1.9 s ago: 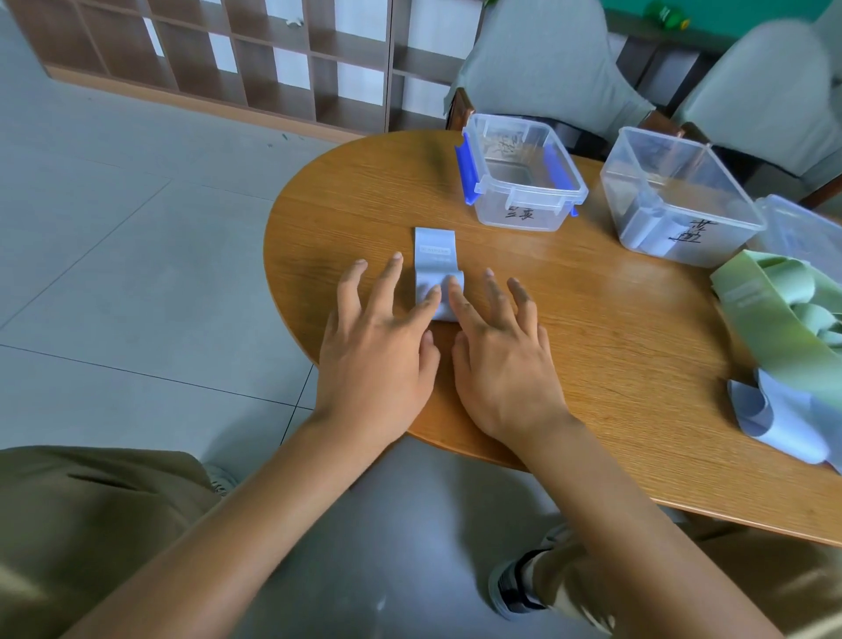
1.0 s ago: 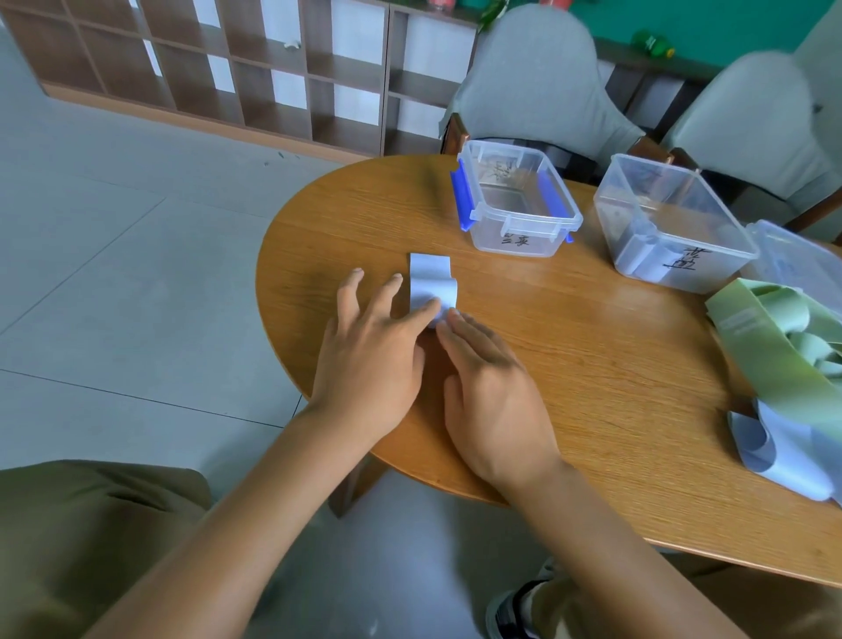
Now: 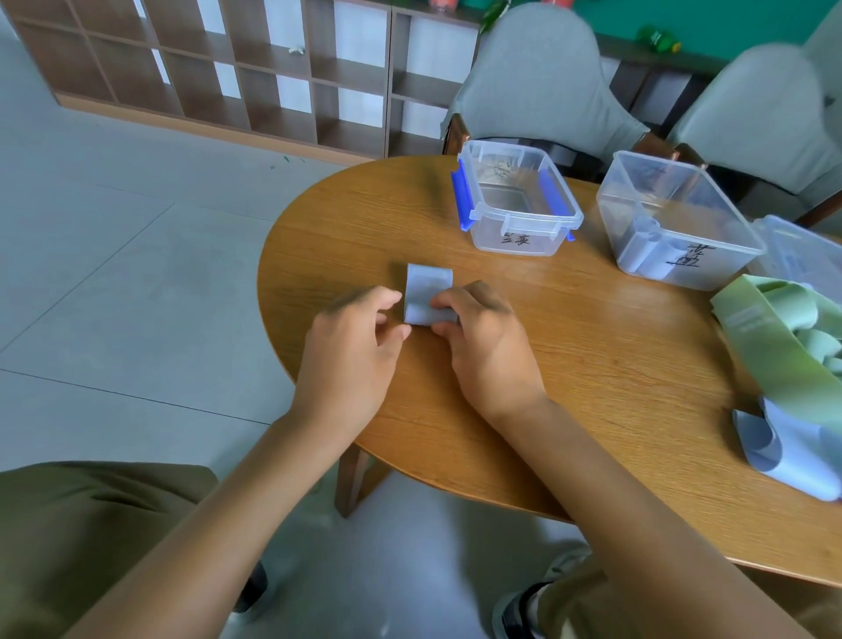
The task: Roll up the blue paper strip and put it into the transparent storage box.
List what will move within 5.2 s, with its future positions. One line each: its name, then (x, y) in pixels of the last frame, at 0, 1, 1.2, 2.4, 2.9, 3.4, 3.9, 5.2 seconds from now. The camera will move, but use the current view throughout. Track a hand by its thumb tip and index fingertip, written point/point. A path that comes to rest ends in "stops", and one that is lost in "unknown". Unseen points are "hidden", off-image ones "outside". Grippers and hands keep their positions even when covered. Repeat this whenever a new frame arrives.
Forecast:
blue paper strip: (428, 295) (419, 339) (418, 341) (426, 328) (428, 320) (427, 309) (431, 296) (446, 367)
left hand: (405, 324)/(399, 291) (409, 367)/(412, 348) (409, 371)/(413, 354) (396, 353)/(405, 338) (412, 353)/(414, 319) (415, 338)/(385, 287) (403, 333)/(392, 293) (461, 389)/(433, 370)
right hand: (448, 328)/(441, 308) (442, 400)/(434, 341) (448, 405)/(429, 352) (455, 383)/(438, 330) (467, 367)/(446, 339) (467, 344)/(442, 304) (442, 311)/(441, 288) (467, 365)/(459, 326)

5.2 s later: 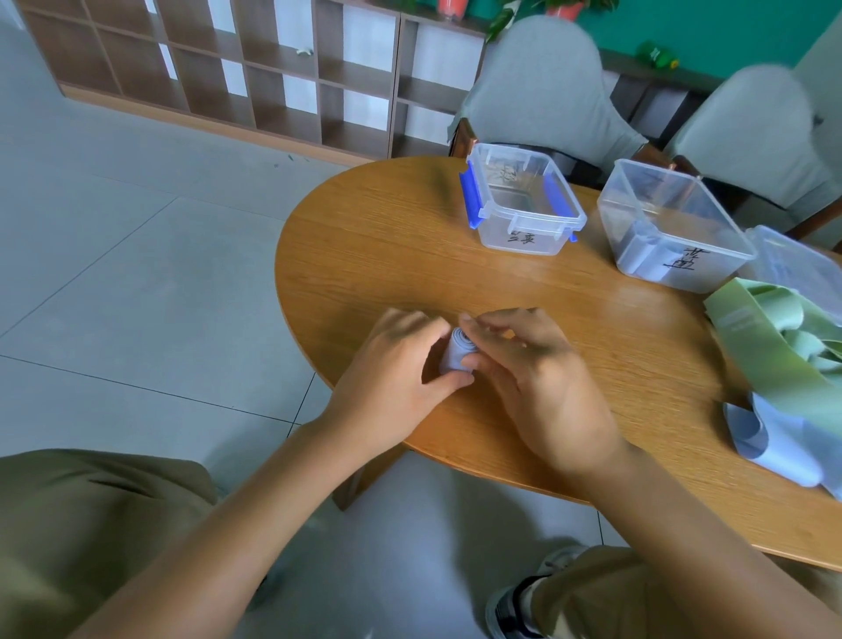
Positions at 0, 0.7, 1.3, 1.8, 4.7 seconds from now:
blue paper strip: (458, 352) (456, 353) (508, 315) (686, 240) (642, 224)
left hand: (472, 373)/(445, 355) (469, 374)/(442, 363) (504, 335)/(499, 308) (555, 335)/(544, 311) (531, 347)/(526, 326)
right hand: (478, 350)/(472, 314) (479, 353)/(466, 329) (529, 324)/(523, 294) (716, 241)/(706, 228) (645, 207)/(641, 204)

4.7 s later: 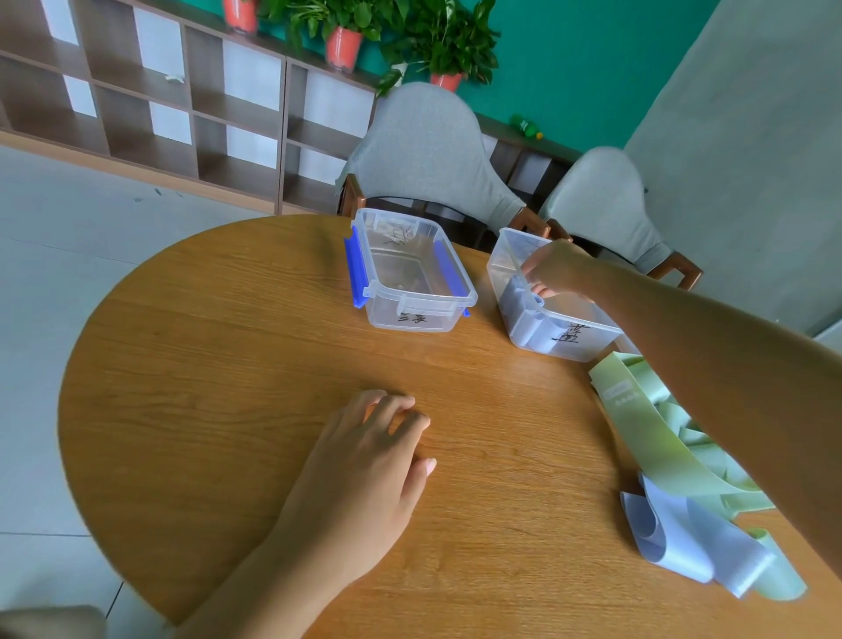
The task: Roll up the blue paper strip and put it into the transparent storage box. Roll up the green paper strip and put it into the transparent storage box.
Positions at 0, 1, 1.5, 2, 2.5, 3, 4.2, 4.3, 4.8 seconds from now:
green paper strip: (651, 437) (651, 437) (654, 435) (733, 406) (771, 319) (695, 321) (320, 405) (315, 400) (298, 392)
left hand: (426, 461)/(420, 430) (425, 464)/(420, 426) (427, 462)/(422, 423) (428, 460)/(426, 419) (432, 460)/(430, 418) (423, 425)/(438, 422) (283, 324)/(271, 231) (282, 332)/(272, 241) (279, 361)/(278, 281)
right hand: (531, 280)/(526, 275) (614, 325)/(617, 328) (625, 339)/(622, 339) (765, 287)/(756, 292) outside (814, 125)/(793, 152) (340, 419)/(360, 363) (339, 428)/(360, 363) (342, 474)/(339, 470)

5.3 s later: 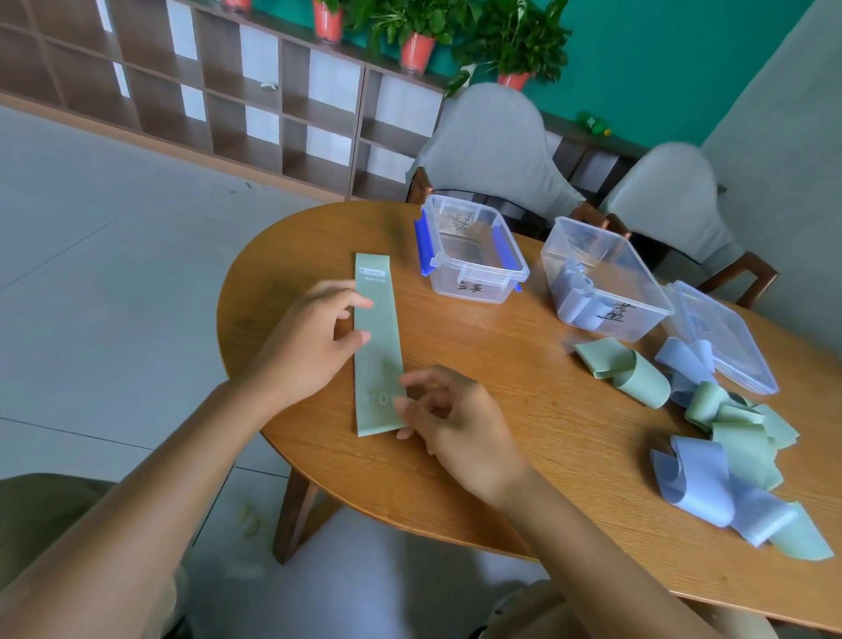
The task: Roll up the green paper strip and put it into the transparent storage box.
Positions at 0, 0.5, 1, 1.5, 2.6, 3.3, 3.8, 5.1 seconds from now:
green paper strip: (378, 343) (378, 345) (376, 345) (378, 342) (378, 341) (375, 331) (374, 313) (374, 302)
left hand: (367, 330)/(372, 301) (385, 442)/(370, 439) (375, 435)/(362, 436) (372, 416)/(356, 425) (375, 419)/(360, 423) (369, 380)/(360, 375) (365, 334)/(357, 325) (369, 353)/(367, 326)
right hand: (399, 397)/(398, 384) (403, 432)/(410, 425) (401, 434)/(405, 432) (398, 417)/(402, 422) (398, 421)/(404, 418) (400, 380)/(397, 347) (400, 341)/(396, 325) (409, 296)/(399, 285)

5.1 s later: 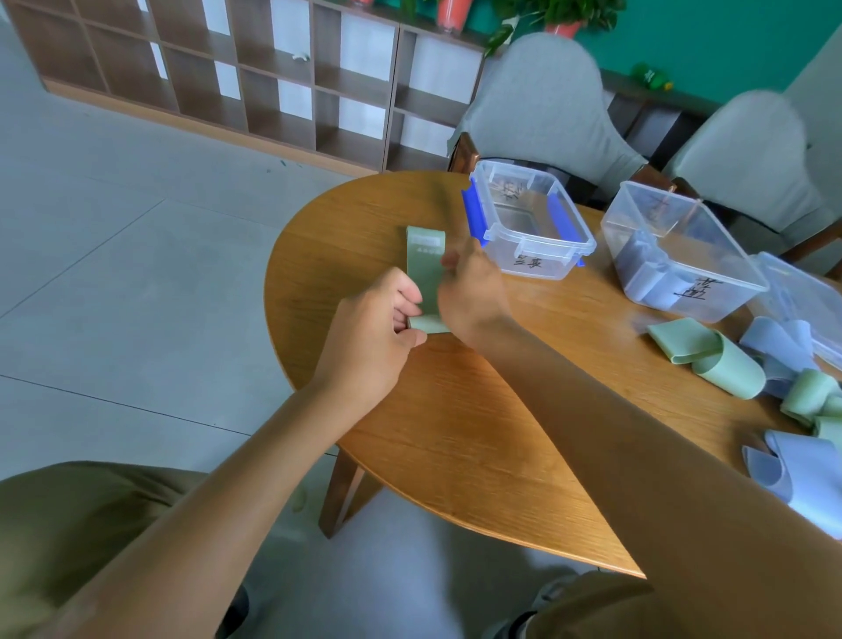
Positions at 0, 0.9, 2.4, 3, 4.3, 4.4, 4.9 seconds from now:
green paper strip: (426, 279) (451, 331) (444, 330) (445, 322) (447, 299) (446, 304) (449, 295)
left hand: (422, 334)/(421, 305) (422, 387)/(429, 359) (417, 400)/(418, 372) (413, 382)/(426, 346) (422, 363)/(423, 318) (422, 362)/(424, 315) (401, 326)/(433, 287)
right hand: (462, 272)/(450, 260) (467, 420)/(477, 388) (475, 414)/(451, 373) (455, 422)/(457, 368) (443, 350)/(446, 296) (449, 355)/(460, 300) (463, 362)/(449, 323)

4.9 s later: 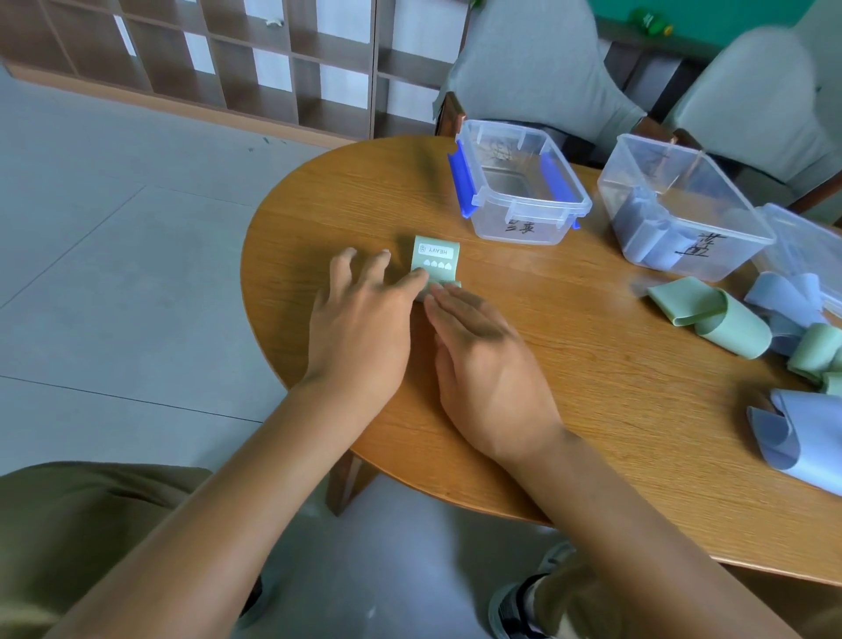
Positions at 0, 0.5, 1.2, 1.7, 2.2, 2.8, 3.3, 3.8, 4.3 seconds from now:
green paper strip: (435, 266) (433, 259) (428, 252) (425, 248) (429, 235) (422, 275) (459, 281) (481, 277) (514, 216)
left hand: (385, 302)/(418, 259) (368, 297)/(379, 255) (370, 298)/(378, 266) (372, 298)/(376, 269) (372, 294)/(376, 264) (414, 285)/(397, 235) (456, 296)/(437, 281) (465, 276)/(456, 301) (463, 293)/(447, 291)
right hand: (453, 336)/(437, 296) (439, 323)/(430, 279) (442, 279)/(431, 242) (451, 276)/(439, 247) (429, 249)/(433, 222) (434, 285)/(427, 258) (457, 279)/(459, 255) (499, 275)/(492, 265) (529, 213)/(523, 195)

